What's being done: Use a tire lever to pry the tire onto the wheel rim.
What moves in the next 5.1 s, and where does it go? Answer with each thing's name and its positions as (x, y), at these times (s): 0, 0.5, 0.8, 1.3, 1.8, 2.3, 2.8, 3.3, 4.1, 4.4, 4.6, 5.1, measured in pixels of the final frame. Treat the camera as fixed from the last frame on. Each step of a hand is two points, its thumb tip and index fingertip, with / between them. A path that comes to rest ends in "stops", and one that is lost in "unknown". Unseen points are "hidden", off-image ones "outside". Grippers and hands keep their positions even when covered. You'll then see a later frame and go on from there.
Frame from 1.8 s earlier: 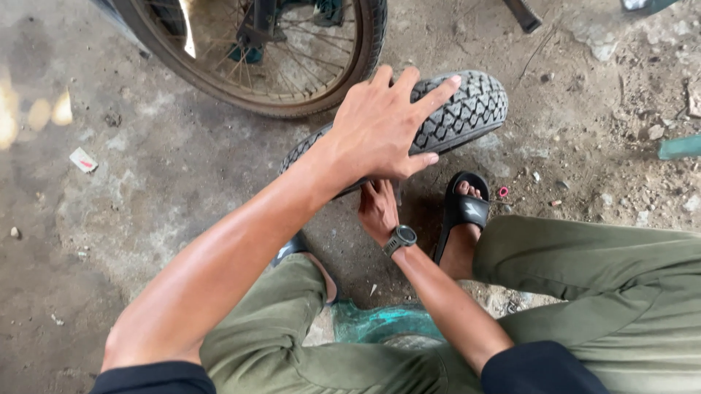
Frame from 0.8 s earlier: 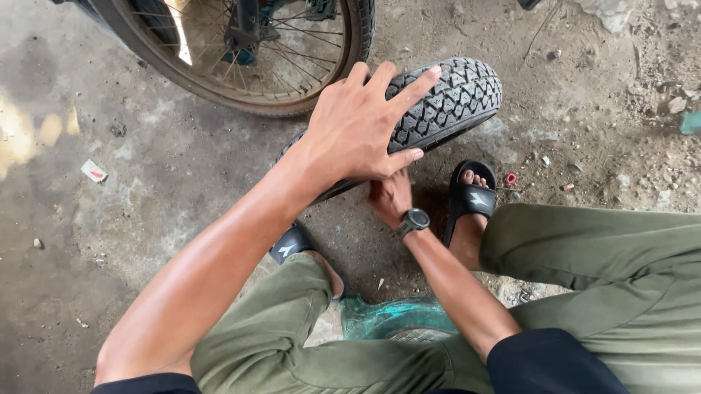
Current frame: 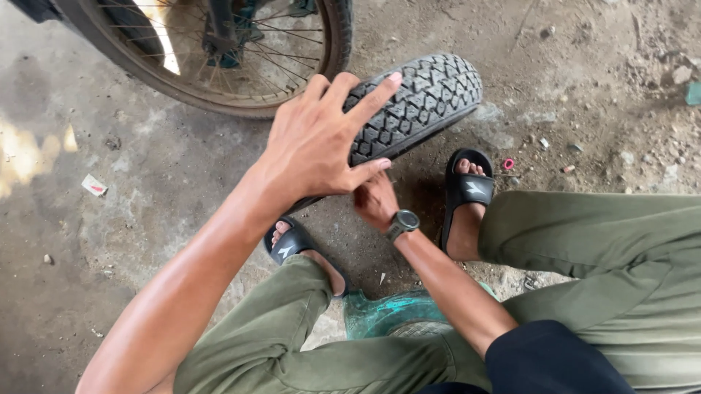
small wheel with black treaded tire: (381, 127) (382, 127) (384, 126) (384, 121) (375, 125) (370, 126) (357, 143) (352, 144) stops
left hand: (386, 165)/(395, 76) (381, 167)/(392, 80) (376, 167)/(385, 80) (354, 180)/(357, 97) (338, 184)/(332, 106) (331, 184)/(324, 108) (327, 187)/(323, 105) (324, 186)/(320, 101) (328, 184)/(327, 99) stops
right hand: (365, 185)/(358, 193) (359, 187)/(357, 194) (358, 188)/(349, 182) (355, 184)/(341, 172) (353, 190)/(338, 177) (352, 186)/(344, 179) (358, 207)/(361, 208) (352, 206)/(342, 195) (329, 197)/(320, 179) stops

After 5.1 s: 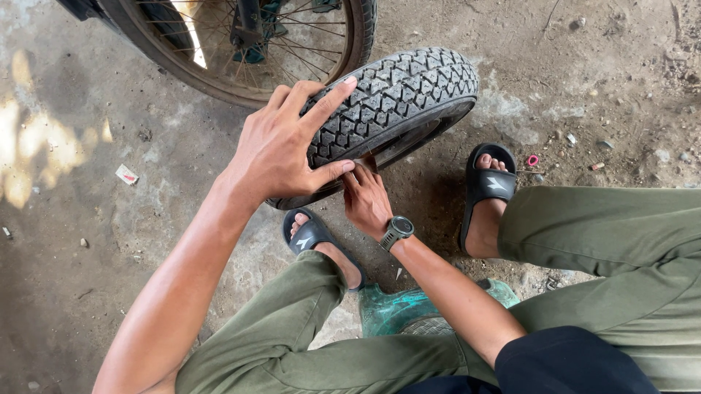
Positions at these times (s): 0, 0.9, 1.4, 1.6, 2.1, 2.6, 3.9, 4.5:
small wheel with black treaded tire: (372, 126) (371, 126) (369, 126) (369, 126) (369, 125) (361, 124) (325, 165) (326, 164)
left hand: (348, 168)/(351, 81) (347, 166)/(348, 80) (346, 166)/(348, 80) (346, 166)/(347, 80) (346, 165)/(348, 79) (346, 166)/(344, 77) (326, 175)/(314, 93) (327, 175)/(316, 93)
right hand: (348, 188)/(342, 173) (348, 186)/(341, 171) (348, 186)/(341, 172) (349, 187)/(340, 172) (348, 186)/(341, 172) (345, 186)/(340, 171) (330, 197)/(318, 172) (330, 196)/(320, 171)

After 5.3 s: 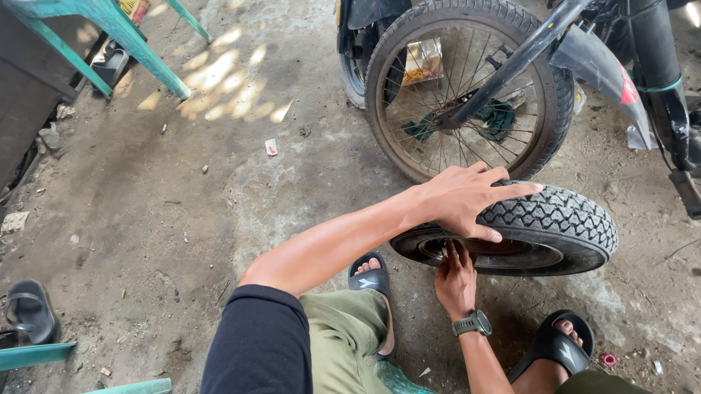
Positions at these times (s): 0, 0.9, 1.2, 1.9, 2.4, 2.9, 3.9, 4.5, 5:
left hand: (498, 239)/(539, 185) (500, 240)/(542, 186) (505, 241)/(548, 187) (501, 240)/(544, 186) (502, 240)/(544, 185) (500, 239)/(543, 185) (508, 242)/(550, 186) (510, 244)/(556, 190) (511, 247)/(553, 191)

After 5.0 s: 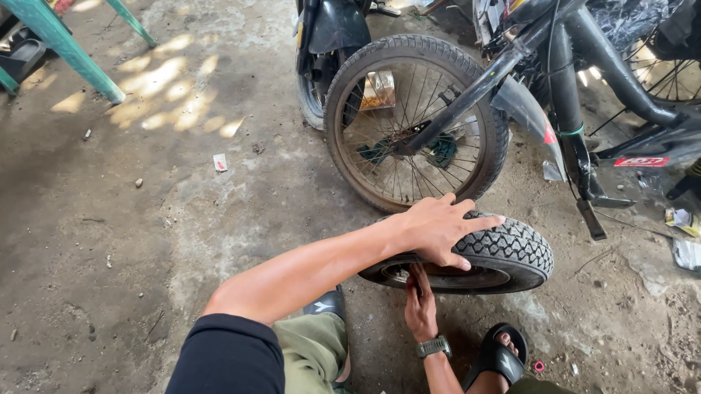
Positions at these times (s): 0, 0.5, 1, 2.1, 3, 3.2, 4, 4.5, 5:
small wheel with black treaded tire: (458, 255) (458, 254) (464, 255) (478, 251) (478, 239) stops
left hand: (469, 270)/(503, 218) (469, 267)/(502, 217) (464, 278)/(499, 216) (450, 269)/(463, 207) (494, 258)/(496, 202) (489, 260)/(492, 204) (490, 263)/(495, 206) (487, 258)/(494, 204) (485, 255)/(492, 201)

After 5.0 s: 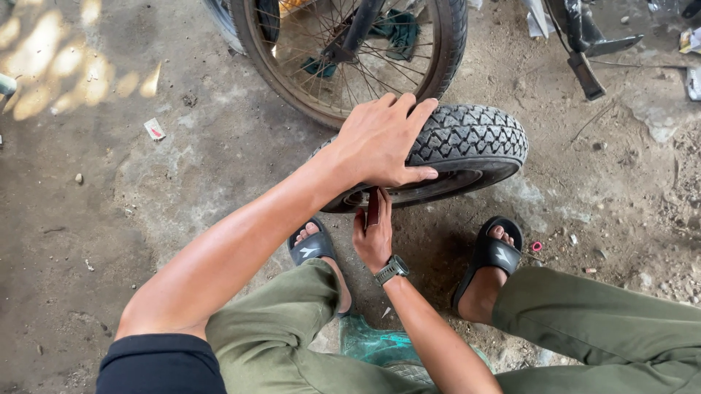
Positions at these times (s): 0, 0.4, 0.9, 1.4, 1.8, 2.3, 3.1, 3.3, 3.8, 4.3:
small wheel with black treaded tire: (418, 159) (431, 157) (419, 155) (422, 150) (433, 150) (431, 156) (430, 158) (432, 159) (436, 162) (441, 160)
small flat dark tool: (372, 208) (388, 211) (411, 194) (415, 194) hidden hidden (398, 210) hidden hidden hidden
left hand: (432, 175)/(431, 102) (437, 171)/(438, 97) (445, 160)/(444, 88) (460, 162)/(454, 85) (478, 172)/(470, 95) (481, 176)/(473, 100) (466, 181)/(465, 109) (468, 179)/(469, 107) (478, 180)/(473, 104) (488, 185)/(481, 112)
right hand: (360, 208)/(373, 184) (384, 214)/(385, 187) (426, 193)/(416, 172) (418, 196)/(415, 165) (413, 203)/(418, 189) (415, 214)/(413, 203) (404, 212)/(399, 190) (408, 207)/(402, 192) (421, 205)/(416, 189) (409, 223)/(404, 193)

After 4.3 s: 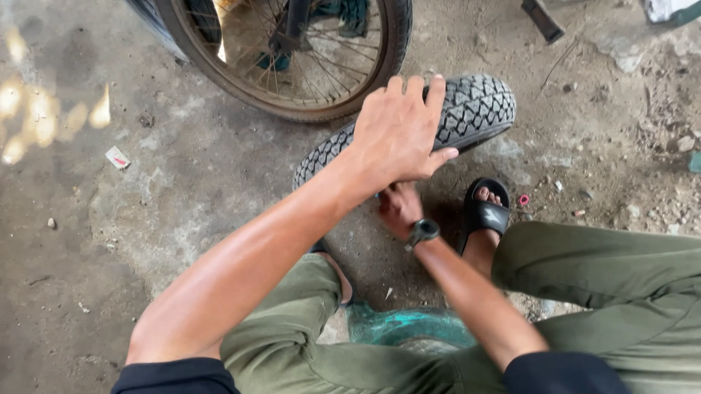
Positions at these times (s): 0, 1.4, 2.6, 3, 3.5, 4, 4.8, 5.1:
small flat dark tool: hidden hidden (376, 203) (410, 207) (384, 192) (376, 192) hidden hidden
left hand: (456, 152)/(434, 77) (444, 154)/(430, 77) (445, 158)/(432, 80) (440, 153)/(427, 77) (438, 151)/(423, 75) (443, 150)/(422, 70) (435, 147)/(414, 70) (434, 147)/(416, 69)
right hand: (392, 203)/(381, 174) (385, 193)/(378, 172) (380, 195)/(373, 175) (408, 207)/(403, 189) (394, 190)/(381, 177) (390, 201)/(379, 183) (385, 194)/(371, 167) (382, 195)/(374, 180)

